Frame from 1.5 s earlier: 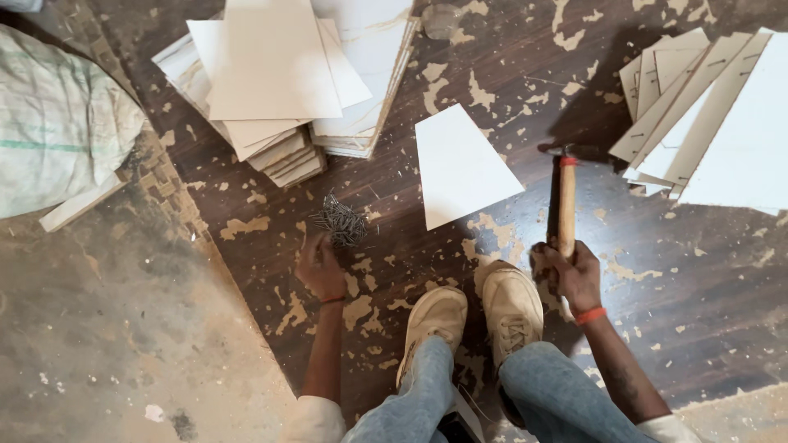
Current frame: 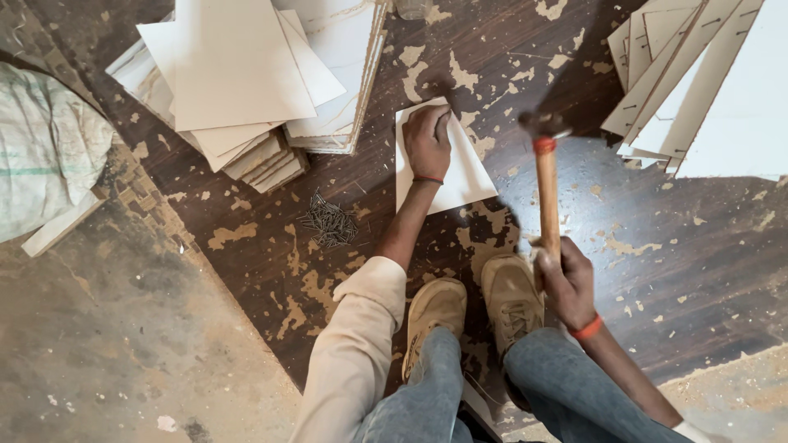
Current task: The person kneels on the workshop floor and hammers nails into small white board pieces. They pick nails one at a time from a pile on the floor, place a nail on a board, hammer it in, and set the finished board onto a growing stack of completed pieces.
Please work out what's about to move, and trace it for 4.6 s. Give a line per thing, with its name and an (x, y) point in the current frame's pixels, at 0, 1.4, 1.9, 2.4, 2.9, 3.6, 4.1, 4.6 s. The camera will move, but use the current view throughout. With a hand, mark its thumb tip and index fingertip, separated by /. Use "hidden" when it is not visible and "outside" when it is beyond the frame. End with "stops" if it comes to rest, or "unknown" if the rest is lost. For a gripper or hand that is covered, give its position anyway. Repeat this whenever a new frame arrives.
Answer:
wooden-handled hammer with red band: (548, 191) (581, 238) (575, 236) (577, 236) (581, 237) (582, 249) stops
white trapezoid board: (443, 162) (437, 167) (437, 167) (437, 167) (437, 167) (458, 162) (460, 166) (472, 172)
white trapezoid board: (236, 64) (236, 64) (239, 38) (216, 51) (427, 197) (418, 185) (441, 158) (460, 165)
left hand: (447, 111)/(448, 104) (343, 234)/(323, 222) (278, 87)/(162, 35) (193, 79)/(176, 81) (390, 198)/(394, 198) (372, 188)/(376, 185) (432, 169)/(435, 152) (458, 232)/(470, 180)
right hand: (541, 252)/(534, 255) (575, 280)/(594, 278) (571, 277)/(584, 281) (573, 270)/(594, 276) (579, 275)/(605, 268) (474, 185)/(484, 159) (482, 190)/(480, 170) (461, 235)/(467, 183)

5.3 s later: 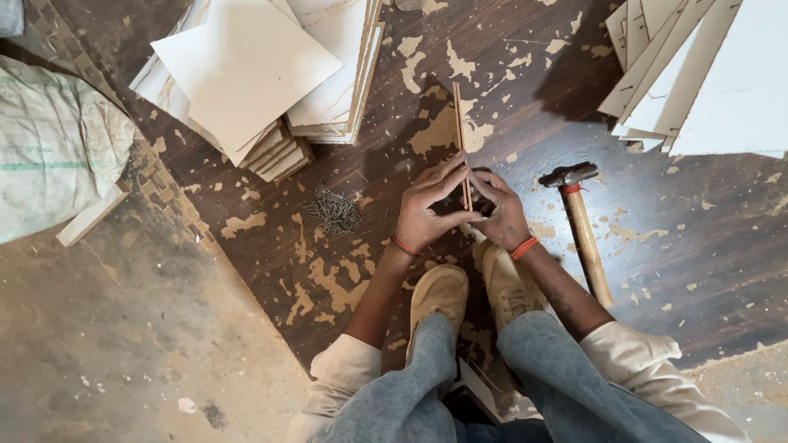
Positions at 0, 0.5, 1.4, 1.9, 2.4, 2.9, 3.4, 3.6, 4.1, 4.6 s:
wooden-handled hammer with red band: (582, 234) (582, 234) (582, 234) (582, 234) (582, 234) (582, 234) (582, 234) (582, 234) (581, 216) (579, 215)
white trapezoid board: (464, 148) (461, 146) (470, 164) (448, 163) (408, 222) (416, 219) (474, 130) (461, 126) stops
white trapezoid board: (461, 148) (458, 146) (465, 171) (447, 168) (408, 225) (413, 224) (219, 165) (231, 91) (238, 90) (238, 90)
small metal nail: hidden hidden hidden hidden (399, 160) (414, 162) (498, 83) (491, 86) stops
left hand: (477, 219)/(468, 167) (471, 214)/(461, 169) (448, 188)/(404, 164) (380, 184)/(383, 176) (366, 176)/(415, 144) (347, 189)/(395, 158) (261, 108)/(187, 83) (276, 15)/outside (353, 218)/(343, 211) (315, 222)/(312, 219)
right hand: (459, 220)/(465, 170) (463, 213)/(464, 174) (482, 230)/(479, 226) (484, 230)/(473, 220) (478, 247)/(478, 219) (487, 236)/(488, 229) (522, 182)/(527, 177) (538, 218)/(559, 201) (575, 248)/(603, 258) (577, 254)/(593, 257)

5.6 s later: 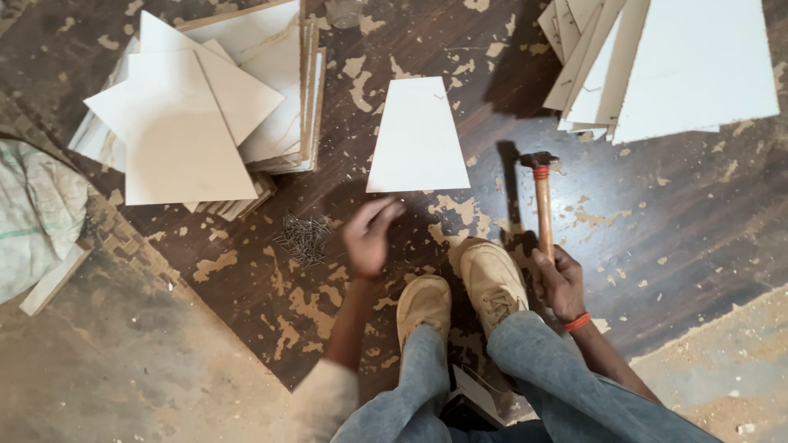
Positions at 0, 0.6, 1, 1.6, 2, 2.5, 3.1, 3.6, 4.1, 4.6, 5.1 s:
wooden-handled hammer with red band: (543, 212) (547, 235) (510, 220) (504, 213) (507, 215) (553, 198) (561, 191) (561, 196) (485, 168) (459, 150) (452, 149)
white trapezoid board: (417, 138) (417, 138) (417, 138) (417, 138) (417, 138) (439, 135) (458, 132) stops
small metal nail: (438, 96) (438, 96) (438, 96) (438, 96) (438, 96) (450, 91) (459, 83) stops
small metal nail: hidden (463, 170) (465, 168) (460, 161) (461, 161) (489, 157) (507, 139) stops
small metal nail: hidden hidden hidden hidden hidden hidden hidden (404, 120) (415, 105) stops
left hand: (388, 208)/(391, 202) (459, 174)/(463, 167) (461, 178)/(467, 165) (457, 174)/(458, 153) (460, 172)/(458, 151) (497, 164)/(490, 147) (363, 234)/(358, 232) (401, 132)/(402, 119) (413, 106)/(412, 97) (419, 109)/(406, 86) (420, 105)/(407, 79)
right hand: (537, 253)/(536, 264) (537, 274)/(533, 280) (525, 260)/(518, 266) (521, 256)/(520, 261) (524, 253)/(519, 255) (558, 235)/(548, 242) (566, 233)/(551, 245) (567, 240)/(551, 254) (504, 226)/(497, 226) (489, 205)/(489, 217) (485, 198)/(489, 205)

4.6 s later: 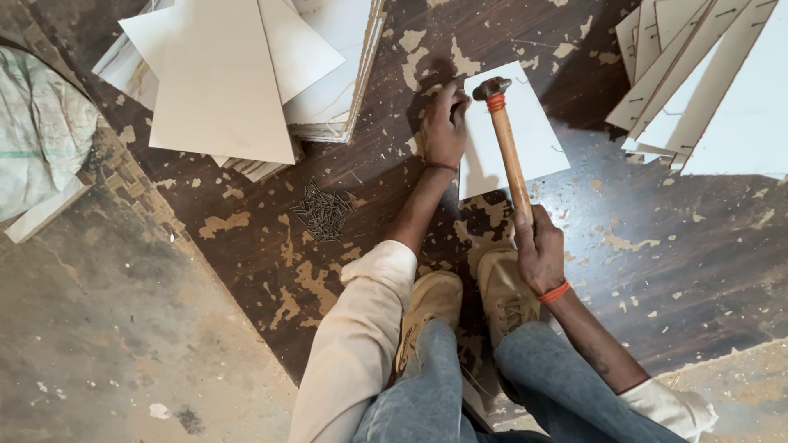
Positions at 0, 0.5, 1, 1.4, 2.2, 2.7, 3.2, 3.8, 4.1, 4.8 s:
wooden-handled hammer with red band: (507, 150) (501, 148) (554, 230) (540, 223) (543, 228) (516, 225) (518, 226) (556, 261) (551, 261) (548, 257)
white trapezoid board: (508, 132) (508, 132) (508, 132) (508, 132) (508, 132) (508, 132) (508, 132) (503, 131) (605, 78) (751, 92)
left hand: (466, 98)/(458, 72) (469, 94)/(463, 64) (376, 186)/(370, 179) (356, 188)/(356, 181) (460, 176)/(463, 170) (464, 175)/(465, 165) (465, 172)/(463, 163) (453, 178)/(460, 170) (494, 151)/(500, 145) (452, 112)/(427, 68)
right hand: (520, 212)/(515, 223) (518, 204)/(518, 211) (553, 281)/(546, 295) (544, 272)/(536, 283) (549, 281)/(540, 289) (533, 277)/(530, 282) (535, 278)/(534, 278) (565, 307)/(580, 297) (561, 298)/(575, 301) (557, 296)/(571, 289)

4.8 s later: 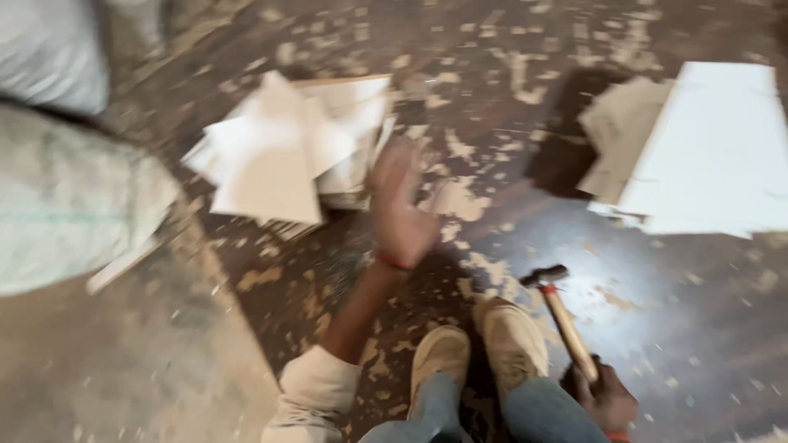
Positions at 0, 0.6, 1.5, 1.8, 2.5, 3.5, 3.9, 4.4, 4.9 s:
wooden-handled hammer with red band: (563, 322) (565, 321) (578, 328) (578, 327) (546, 289) (521, 234) (522, 234) (569, 265) (571, 267)
white trapezoid board: (267, 160) (267, 159) (451, 215) stops
small metal nail: hidden hidden hidden hidden (465, 192) (480, 183) stops
left hand: (446, 186)/(424, 154) (248, 147)/(225, 132) (356, 283)/(343, 274) (349, 286)/(345, 287) (460, 194)/(462, 188) (477, 189)/(475, 175) (481, 184)/(476, 169) (474, 192)/(467, 177) (368, 266)/(358, 259)
right hand: (576, 363)/(591, 357) (575, 362)/(592, 358) (581, 362)/(603, 366) (586, 368)/(605, 373) (558, 338)/(576, 336) (534, 289)/(534, 298) (530, 287)/(534, 290) (565, 313)/(569, 320) (566, 313)/(572, 323)

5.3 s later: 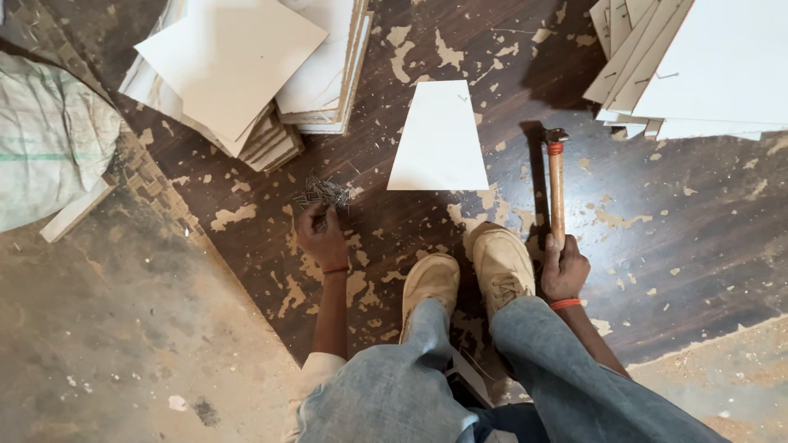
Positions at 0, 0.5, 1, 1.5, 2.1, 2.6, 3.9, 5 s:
wooden-handled hammer with red band: (557, 191) (564, 209) (528, 224) (519, 221) (567, 213) (587, 211) (521, 178) (525, 160)
white trapezoid board: (440, 139) (440, 139) (440, 139) (440, 139) (444, 137) (487, 121) stops
small metal nail: (463, 97) (463, 97) (463, 97) (463, 97) (466, 95) (470, 72) stops
small metal nail: (323, 212) (479, 169) (483, 172) (480, 168) (488, 169) (535, 106) stops
left hand: (335, 204)/(326, 197) (476, 170)/(478, 164) (478, 174)/(483, 167) (479, 172)/(479, 160) (495, 164)/(495, 158) (370, 187)/(361, 183) (439, 116)/(440, 106) (445, 116)/(440, 97)
right hand: (550, 234)/(554, 246) (565, 254)/(553, 274) (545, 273)/(539, 281) (537, 271)/(541, 277) (563, 260)/(556, 270) (579, 255)/(570, 269) (529, 230)/(524, 242) (530, 213)/(524, 225)

